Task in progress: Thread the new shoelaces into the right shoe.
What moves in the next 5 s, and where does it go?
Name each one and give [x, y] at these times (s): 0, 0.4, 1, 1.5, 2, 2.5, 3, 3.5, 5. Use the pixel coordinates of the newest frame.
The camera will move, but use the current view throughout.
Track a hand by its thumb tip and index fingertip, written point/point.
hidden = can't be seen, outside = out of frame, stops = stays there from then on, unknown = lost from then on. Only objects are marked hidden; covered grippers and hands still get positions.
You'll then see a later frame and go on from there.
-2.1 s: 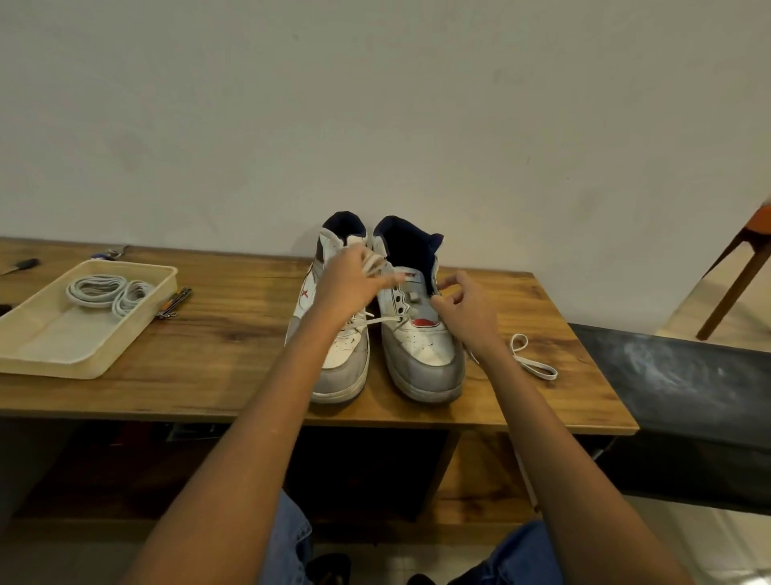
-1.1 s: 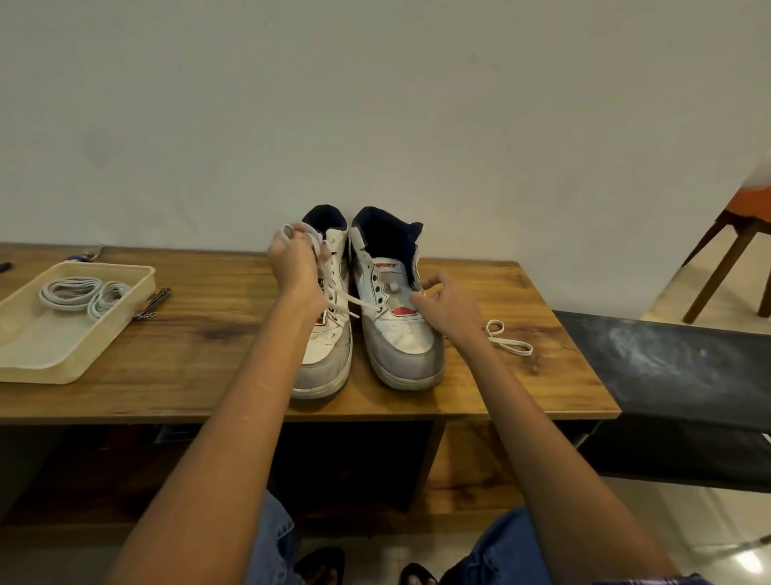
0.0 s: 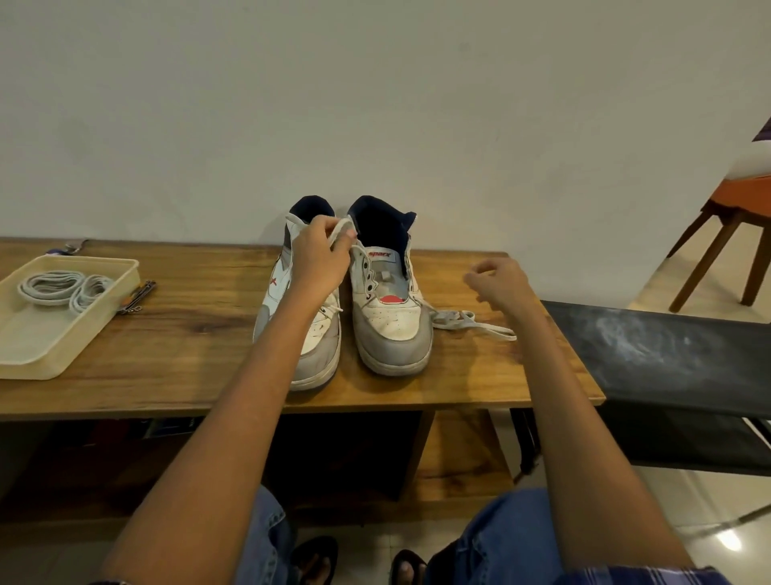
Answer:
white shoelace: [422, 305] [432, 294] [439, 299] [459, 301] [459, 205] outside outside outside [403, 394]
left hand: [349, 221]/[341, 217] [359, 233]/[360, 230] [404, 251]/[404, 263] [407, 243]/[422, 257] [422, 131]/[436, 152] outside unknown
right hand: [467, 271]/[467, 273] [448, 298]/[445, 295] [488, 274]/[475, 247] [498, 247]/[515, 209] [466, 108]/[485, 87] unknown

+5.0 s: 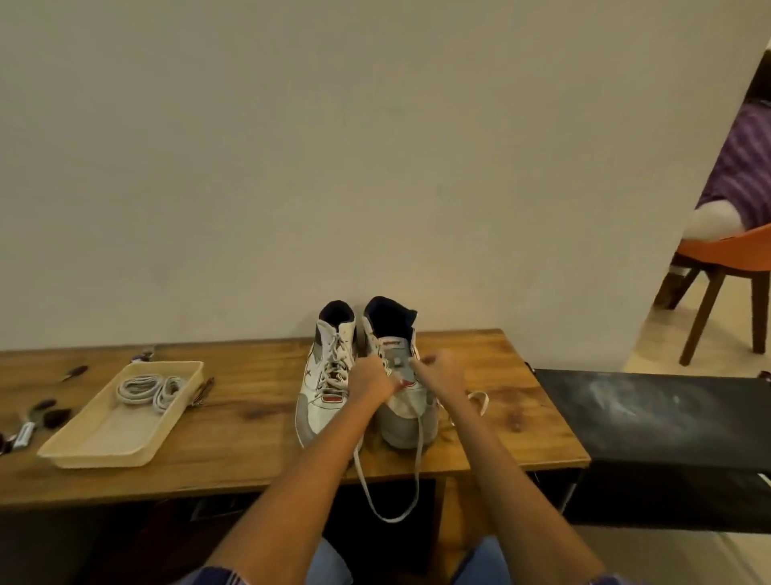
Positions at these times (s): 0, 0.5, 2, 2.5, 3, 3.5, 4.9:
white and grey high-top sneaker: [400, 376] [415, 379] [458, 302] [458, 302] [458, 302] [429, 374] [441, 320]
white shoelace: [417, 464] [425, 467] [455, 248] [495, 130] [526, 268] [467, 413] [472, 358]
left hand: [407, 381]/[385, 378] [399, 378]/[387, 389] [435, 98]/[447, 98] outside [418, 111]/[421, 93] [413, 359]/[399, 357] [384, 289]/[390, 285]
right hand: [411, 362]/[417, 380] [430, 369]/[430, 371] [458, 103]/[450, 98] outside [530, 124]/[537, 116] [434, 361]/[451, 379] [478, 293]/[466, 286]

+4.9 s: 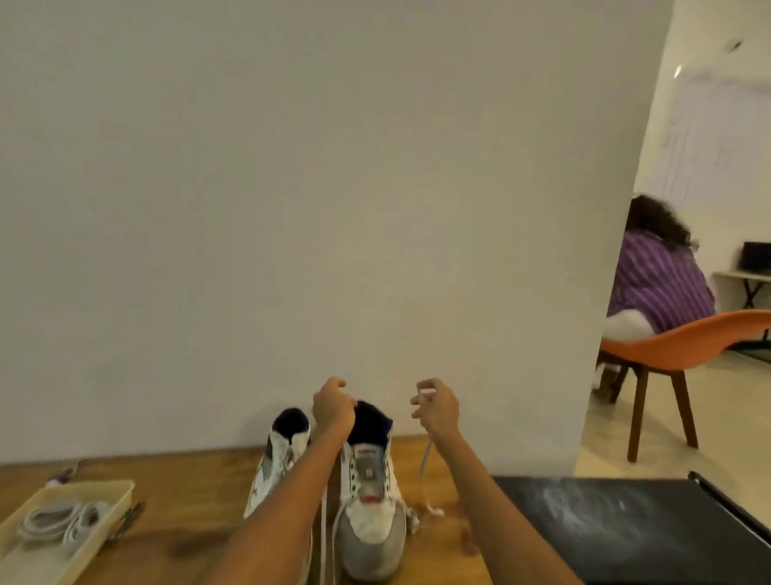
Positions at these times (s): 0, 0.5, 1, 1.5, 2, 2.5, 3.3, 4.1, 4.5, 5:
white shoelace: [424, 468] [406, 288] [415, 268] [415, 282] [416, 285] [414, 288] [483, 398] outside outside outside
left hand: [340, 396]/[346, 391] [401, 103]/[410, 102] [429, 54]/[434, 44] [444, 45]/[442, 42] [443, 48]/[442, 43] [440, 48]/[440, 43] [344, 329]/[355, 330] [362, 483]/[349, 488] [353, 476]/[354, 487] [348, 475]/[349, 480]
right hand: [429, 400]/[418, 392] [422, 109]/[417, 103] [439, 58]/[433, 61] [439, 54]/[435, 63] [437, 56]/[434, 62] [435, 60]/[433, 63] [530, 205]/[522, 206] [370, 470]/[368, 470] [368, 474]/[367, 474] [364, 476]/[362, 478]

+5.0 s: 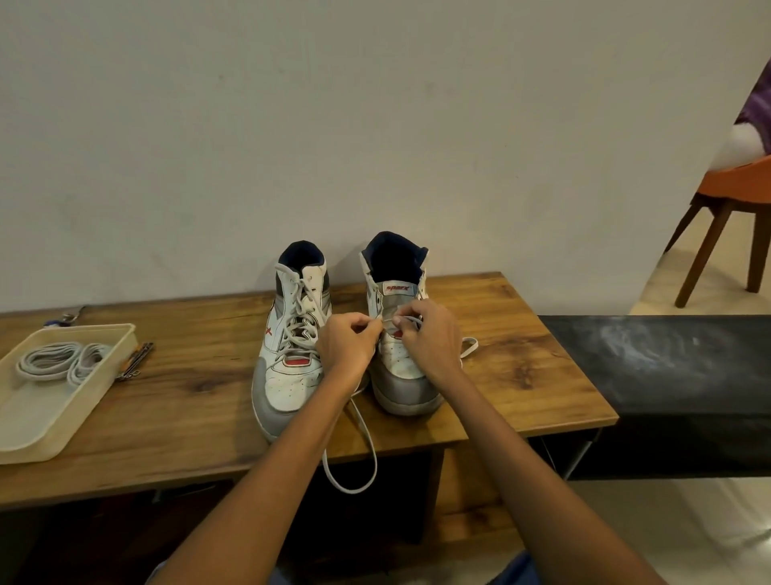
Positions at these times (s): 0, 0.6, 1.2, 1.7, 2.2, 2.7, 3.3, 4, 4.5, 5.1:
white shoelace: [364, 428] [364, 427] [363, 416] [352, 378] [351, 378] [351, 378] [359, 380] [383, 388] [382, 391] [362, 400]
left hand: [377, 314]/[378, 320] [376, 315]/[378, 319] [373, 314]/[374, 318] [342, 269]/[345, 281] [306, 258]/[317, 262] [336, 267]/[352, 273] [381, 319]/[375, 307] [380, 286]/[366, 312] [388, 310]/[383, 305] [383, 310]/[382, 300]
right hand: [396, 316]/[394, 317] [396, 317]/[395, 316] [396, 306]/[396, 305] [419, 302]/[415, 303] [423, 302]/[416, 301] [427, 299]/[421, 299] [422, 305]/[427, 298] [439, 299]/[440, 291] [419, 308]/[425, 313] [426, 299]/[418, 292]

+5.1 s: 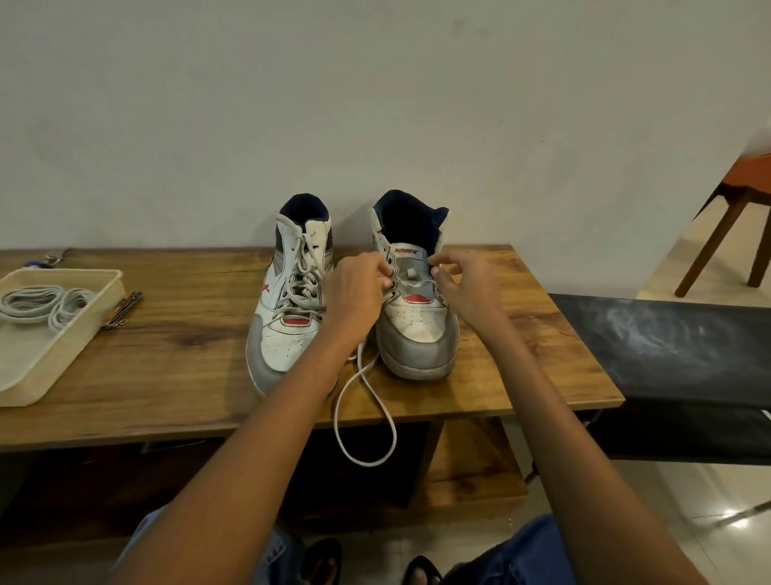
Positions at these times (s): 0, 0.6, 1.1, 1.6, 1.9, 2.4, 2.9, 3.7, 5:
white shoelace: [361, 365] [359, 346] [360, 347] [363, 348] [363, 348] [364, 345] [361, 340] stops
left hand: [389, 274]/[388, 263] [390, 290]/[390, 288] [394, 289]/[396, 291] [397, 294]/[397, 293] [389, 286]/[386, 293] [386, 284]/[388, 280] [393, 286]/[394, 282] [392, 279]/[390, 275] [368, 270]/[367, 267]
right hand: [436, 265]/[428, 258] [408, 280]/[408, 273] [408, 282]/[409, 279] [412, 281]/[407, 278] [443, 264]/[441, 261] [458, 262]/[457, 252] [411, 275]/[405, 270] [412, 283]/[404, 279] [424, 287]/[426, 253]

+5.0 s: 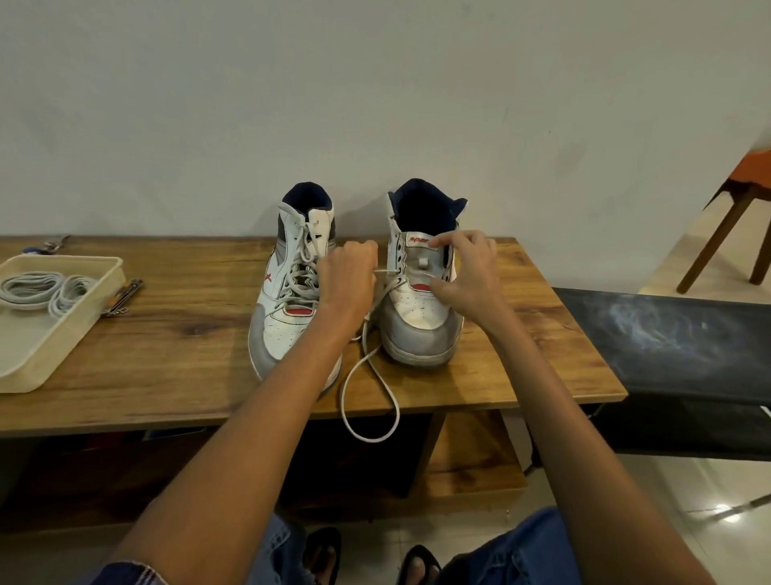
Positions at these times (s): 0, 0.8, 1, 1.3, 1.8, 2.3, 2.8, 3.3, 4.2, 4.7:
white and grey high-top sneaker: [422, 277] [425, 279] [426, 280] [426, 280] [426, 280] [426, 280] [428, 280] [436, 271] [443, 272] [443, 272]
white shoelace: [366, 329] [364, 325] [372, 301] [415, 233] [479, 178] [456, 240] [361, 271] [360, 265] [415, 283] [411, 273]
left hand: [371, 260]/[371, 258] [388, 256]/[386, 244] [394, 212]/[403, 193] [367, 245]/[381, 226] [368, 242]/[373, 231] [444, 231]/[431, 206] [324, 189]/[348, 195] [310, 182]/[340, 200] [395, 285]/[373, 295] [423, 236]/[431, 234]
right hand: [428, 279]/[430, 244] [430, 241]/[430, 243] [389, 242]/[397, 232] [463, 208]/[458, 190] [561, 136]/[555, 127] [471, 155]/[462, 152] [393, 273]/[417, 254] [410, 293]/[439, 268] [491, 215]/[475, 221] [470, 226]/[473, 251]

